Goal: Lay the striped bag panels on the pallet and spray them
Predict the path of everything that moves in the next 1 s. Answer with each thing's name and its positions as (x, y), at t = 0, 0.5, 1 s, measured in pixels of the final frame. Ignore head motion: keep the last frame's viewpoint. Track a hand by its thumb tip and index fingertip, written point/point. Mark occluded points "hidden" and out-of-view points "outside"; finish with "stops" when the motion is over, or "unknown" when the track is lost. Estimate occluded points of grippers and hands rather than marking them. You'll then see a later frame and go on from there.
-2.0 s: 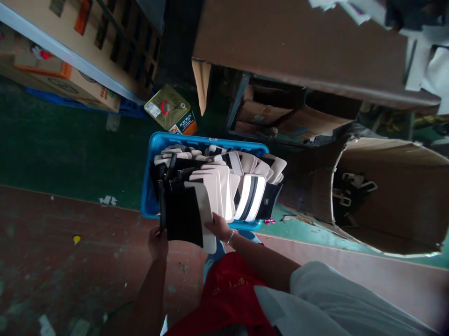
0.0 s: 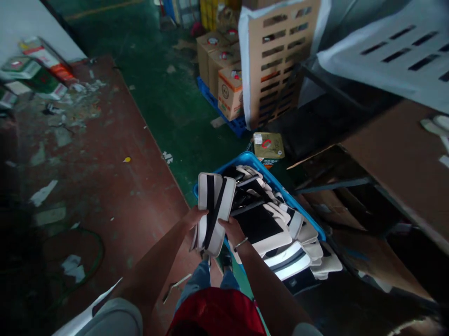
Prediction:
white bag panel with black stripe: (221, 215) (181, 227) outside
white bag panel with black stripe: (208, 203) (114, 317) hidden
left hand: (210, 212)/(209, 211) outside/(104, 322) unknown
right hand: (218, 220)/(217, 217) (173, 243)/(181, 216) unknown

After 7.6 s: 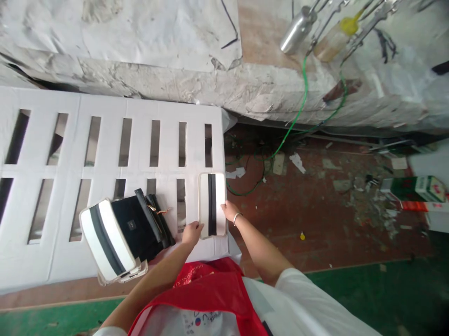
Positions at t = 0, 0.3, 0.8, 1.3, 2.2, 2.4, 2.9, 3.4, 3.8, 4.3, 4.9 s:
white bag panel with black stripe: (111, 239) (111, 239) (111, 239) (111, 239) (111, 239) (111, 239) (114, 235) (118, 221) (124, 205) (213, 142) (228, 136)
left hand: (203, 224)/(200, 232) (202, 224)/(200, 231) (203, 223)/(200, 232) (205, 216)/(203, 222) (201, 228)/(198, 231) (185, 239)/(184, 237) (110, 253)/(94, 262) unknown
right hand: (221, 205)/(222, 207) (222, 205)/(223, 209) (222, 204)/(222, 207) (228, 193)/(227, 189) (206, 198)/(204, 185) (202, 194)/(202, 183) (198, 203)/(195, 192) (200, 211)/(195, 199) (168, 184)/(167, 179) (218, 141)/(214, 146) (231, 132)/(227, 136)

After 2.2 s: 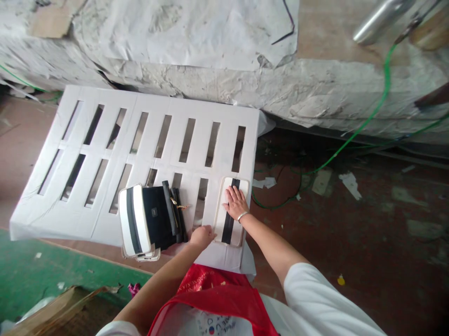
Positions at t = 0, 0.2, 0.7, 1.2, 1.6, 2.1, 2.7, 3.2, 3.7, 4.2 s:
white bag panel with black stripe: (138, 220) (138, 220) (138, 217) (142, 207) (147, 194) (242, 146) (262, 142) (239, 145) stops
left hand: (214, 234)/(211, 236) (195, 241)/(195, 239) (131, 233)/(119, 237) unknown
right hand: (224, 204)/(226, 190) (222, 199)/(223, 187) (216, 207)/(215, 195) (216, 216)/(214, 202) (187, 183)/(188, 177) (249, 145)/(243, 150) (265, 138)/(260, 142) (243, 144)/(245, 146) (243, 149)/(250, 150) (244, 148)/(250, 150)

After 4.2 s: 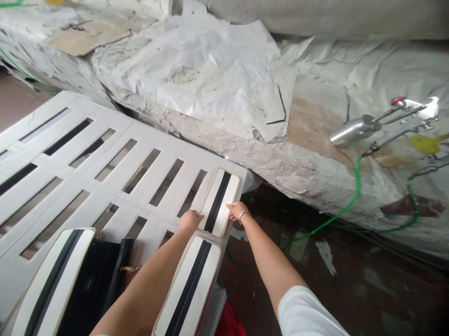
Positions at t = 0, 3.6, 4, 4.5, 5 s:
white bag panel with black stripe: (54, 283) (201, 189) (187, 191) (189, 189) (190, 185)
left hand: (203, 217)/(199, 223) (191, 208)/(190, 199) (169, 204)/(169, 213) (171, 203)/(169, 203) (189, 213)/(188, 198)
right hand: (224, 206)/(229, 210) (208, 184)/(210, 189) (195, 189)/(200, 195) (197, 190)/(202, 196) (199, 191)/(203, 195)

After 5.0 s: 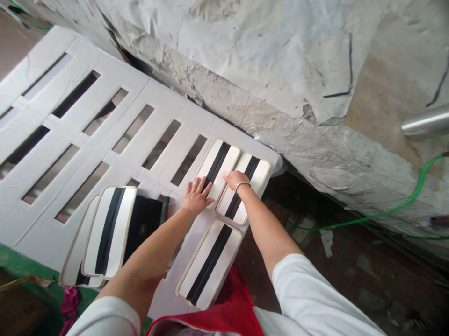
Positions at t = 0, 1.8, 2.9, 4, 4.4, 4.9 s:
white bag panel with black stripe: (215, 169) (208, 174) stops
white bag panel with black stripe: (110, 231) hidden (168, 265) (157, 248) (172, 244) (161, 255)
white bag panel with black stripe: (79, 254) (76, 247) (85, 228) stops
left hand: (213, 198)/(211, 183) (64, 261)/(71, 254) (136, 306)/(157, 286) (144, 276)/(144, 276) (156, 267)/(152, 272) (144, 280)/(151, 276)

